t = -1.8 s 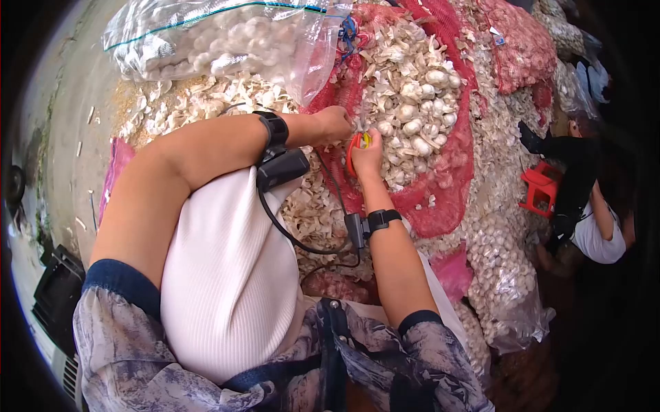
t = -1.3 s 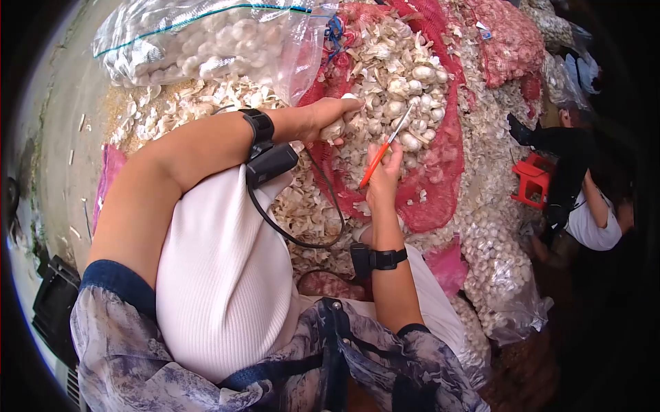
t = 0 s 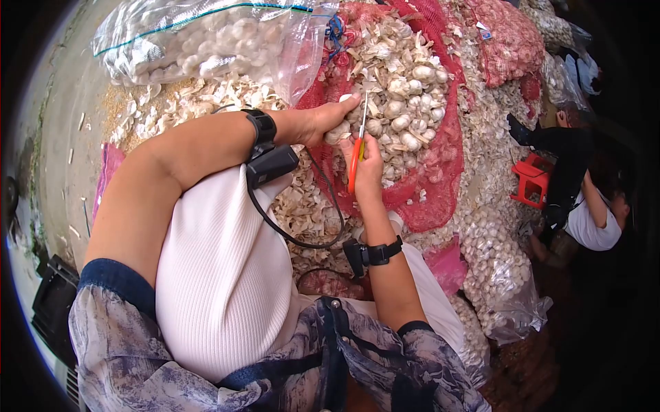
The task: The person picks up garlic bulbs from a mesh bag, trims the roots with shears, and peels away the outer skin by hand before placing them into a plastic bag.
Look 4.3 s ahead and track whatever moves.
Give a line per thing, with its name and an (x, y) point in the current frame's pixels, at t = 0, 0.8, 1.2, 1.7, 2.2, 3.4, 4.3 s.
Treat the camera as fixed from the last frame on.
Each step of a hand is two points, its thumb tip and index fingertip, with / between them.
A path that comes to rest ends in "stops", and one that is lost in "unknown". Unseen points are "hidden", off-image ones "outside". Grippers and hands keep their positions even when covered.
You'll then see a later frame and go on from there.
orange and yellow handled shears: (361, 139) (357, 138) (372, 137) (359, 137) (363, 140) (371, 140) (377, 127)
white garlic bulb: (337, 132) (335, 129) (333, 130) (336, 129) (336, 130) (335, 127) (330, 157)
left hand: (358, 96)/(360, 123) (349, 88)/(357, 116) (349, 91)/(355, 117) (348, 90)/(355, 117) (350, 93)/(355, 119) (352, 96)/(351, 104) (365, 128)/(356, 129)
right hand: (344, 139)/(357, 133) (339, 144)/(358, 133) (356, 136)/(360, 138) (342, 142)/(357, 135) (347, 142)/(359, 138) (358, 139)/(362, 145) (362, 134)/(377, 124)

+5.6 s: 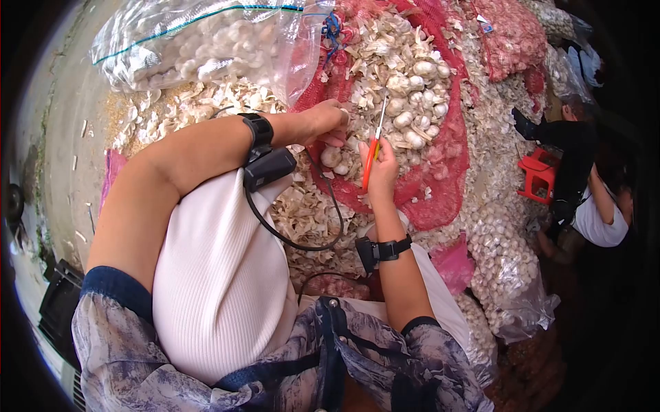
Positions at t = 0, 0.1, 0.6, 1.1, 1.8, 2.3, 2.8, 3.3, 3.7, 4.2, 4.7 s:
orange and yellow handled shears: (376, 139) (378, 131) (358, 109) (383, 133) (371, 149) (366, 146) (363, 141) (370, 139) (362, 138) (393, 148) (384, 135)
white garlic bulb: (331, 157) (331, 157) (317, 141) (332, 145) (336, 126) (336, 128) (333, 131) (326, 136) (319, 140) (316, 148) (322, 155)
white garlic bulb: hidden hidden hidden (363, 130) (352, 108) (350, 108) (347, 110) (346, 120) hidden hidden hidden
left hand: (352, 121)/(352, 117) (348, 131)/(348, 128) (332, 132)/(338, 135) (356, 142)/(370, 122) (349, 97)/(361, 105) (346, 96)/(355, 108) (351, 105)/(355, 115) (352, 120)/(347, 119) (346, 127)/(342, 126) (346, 139)/(341, 138) (345, 137)/(349, 129)
right hand: (358, 146)/(370, 139) (361, 135)/(376, 127) (352, 120)/(366, 104) (374, 133)/(374, 128) (352, 156)/(377, 141) (350, 155)/(371, 140) (351, 147)/(370, 135) (364, 144)/(378, 133) (356, 145)/(368, 135) (378, 148)/(388, 143) (370, 135)/(375, 133)

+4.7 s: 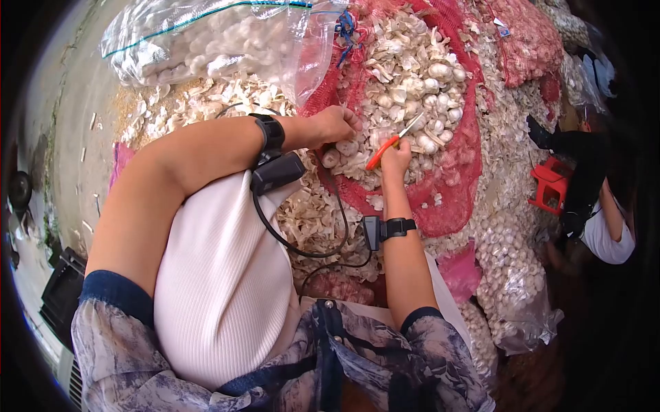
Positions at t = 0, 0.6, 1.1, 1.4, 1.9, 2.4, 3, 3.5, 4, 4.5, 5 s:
orange and yellow handled shears: (396, 138) (388, 152) (377, 147) (385, 141) (372, 163) (369, 156) (401, 153) (389, 155) (377, 155) (378, 151) (410, 160)
white garlic bulb: hidden (362, 110) (362, 116) (357, 115) (352, 127) hidden hidden hidden hidden hidden hidden
white garlic bulb: hidden hidden hidden hidden hidden hidden (384, 139) (368, 115) (359, 109) (362, 114) hidden
left hand: (356, 140)/(360, 131) (368, 118)/(371, 112) (368, 127)/(371, 118) (363, 126)/(363, 115) (356, 136)/(356, 124) (363, 138)/(361, 137) (378, 147)/(382, 136) (381, 128)/(374, 120) (370, 123)/(363, 115) (373, 129)/(368, 117) (346, 167)/(349, 162)
right hand: (382, 137)/(387, 136) (369, 154)/(390, 147) (356, 155)/(383, 139) (370, 144)/(387, 142) (370, 172)/(377, 158) (365, 163)/(375, 147) (385, 154)/(386, 143) (373, 158)/(395, 146) (359, 163)/(382, 149) (362, 154)/(377, 144) (402, 163)/(415, 155)

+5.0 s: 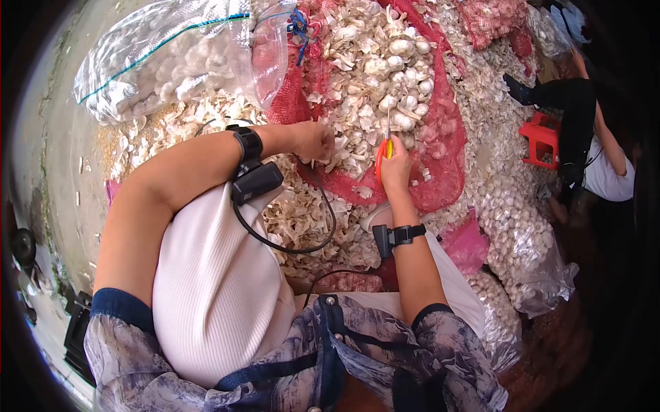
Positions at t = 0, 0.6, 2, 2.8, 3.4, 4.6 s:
orange and yellow handled shears: (388, 140) (381, 136) (355, 135) (373, 118) (394, 132) (370, 152)
left hand: (324, 159)/(327, 154) (339, 137)/(345, 124) (340, 120)/(342, 104) (328, 122)/(332, 126) (334, 142)/(339, 133) (331, 148)/(333, 143)
right hand: (381, 145)/(392, 135) (367, 134)/(379, 130) (343, 144)/(362, 128) (375, 135)/(381, 116) (380, 140)/(390, 133) (363, 155)/(373, 149)

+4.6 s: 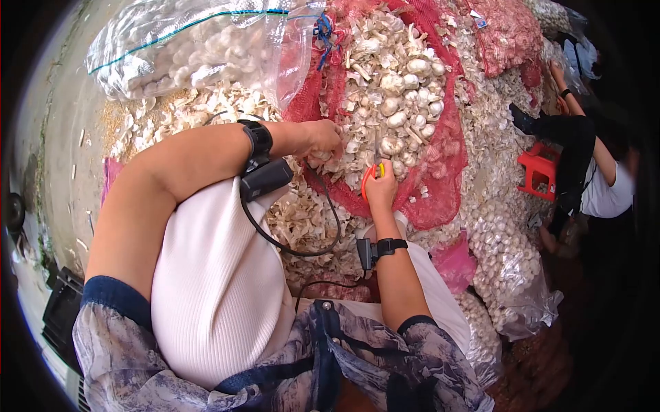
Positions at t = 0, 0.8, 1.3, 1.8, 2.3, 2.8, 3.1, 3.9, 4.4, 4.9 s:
orange and yellow handled shears: (375, 165) (408, 146) (375, 161) (368, 156) (389, 150) (403, 138) (386, 145) (356, 149) (359, 151) (421, 145)
white garlic bulb: hidden (356, 133) (343, 108) (346, 123) (345, 124) hidden hidden hidden hidden hidden
white garlic bulb: hidden hidden hidden hidden hidden hidden (360, 143) (344, 118) (345, 118) hidden
left hand: (339, 157)/(342, 151) (372, 133)/(366, 130) (361, 125)/(350, 111) (355, 144)/(353, 126) (353, 150)/(349, 131) (347, 147)/(350, 136) (358, 159)/(371, 130) (344, 99)/(354, 127) (345, 99)/(355, 127) (344, 165)/(346, 155)
right hand: (368, 167)/(378, 162) (396, 141)/(399, 139) (356, 166)/(370, 154) (349, 166)/(370, 145) (370, 156)/(385, 150) (385, 143)/(409, 137) (368, 141)/(380, 139) (329, 160)/(355, 141) (343, 155)/(353, 147) (405, 153)/(424, 144)

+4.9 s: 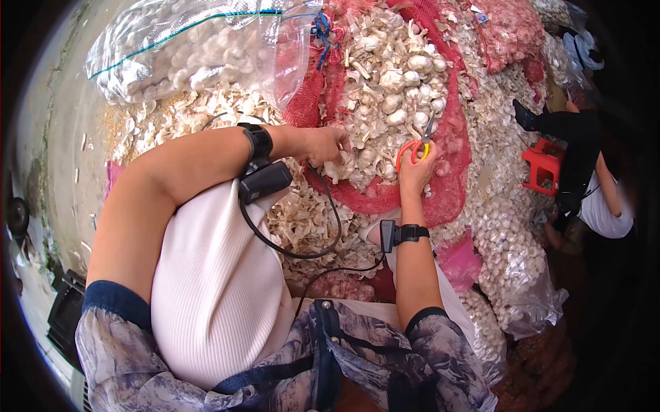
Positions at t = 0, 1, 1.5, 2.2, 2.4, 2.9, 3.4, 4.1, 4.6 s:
orange and yellow handled shears: (423, 142) (423, 147) (423, 147) (425, 146) (426, 145) (362, 153) (362, 151) (380, 139) (371, 130)
white garlic bulb: hidden hidden (356, 132) (338, 134) (338, 126) (332, 110) (339, 121) (332, 124) (330, 129)
left hand: (344, 164)/(347, 154) (339, 159)/(338, 157) (364, 133)/(357, 130) (354, 121)/(352, 133) (340, 99)/(351, 124) (319, 90)/(341, 107) (336, 101)/(349, 119) (332, 104)/(340, 124) (333, 108)/(339, 130)
right hand: (407, 151)/(427, 141) (357, 140)/(367, 116) (358, 143)/(365, 125) (418, 155)/(438, 148) (408, 154)/(426, 145) (341, 166)/(363, 147) (341, 161)/(363, 143) (368, 147)/(385, 135) (373, 145)/(376, 125)

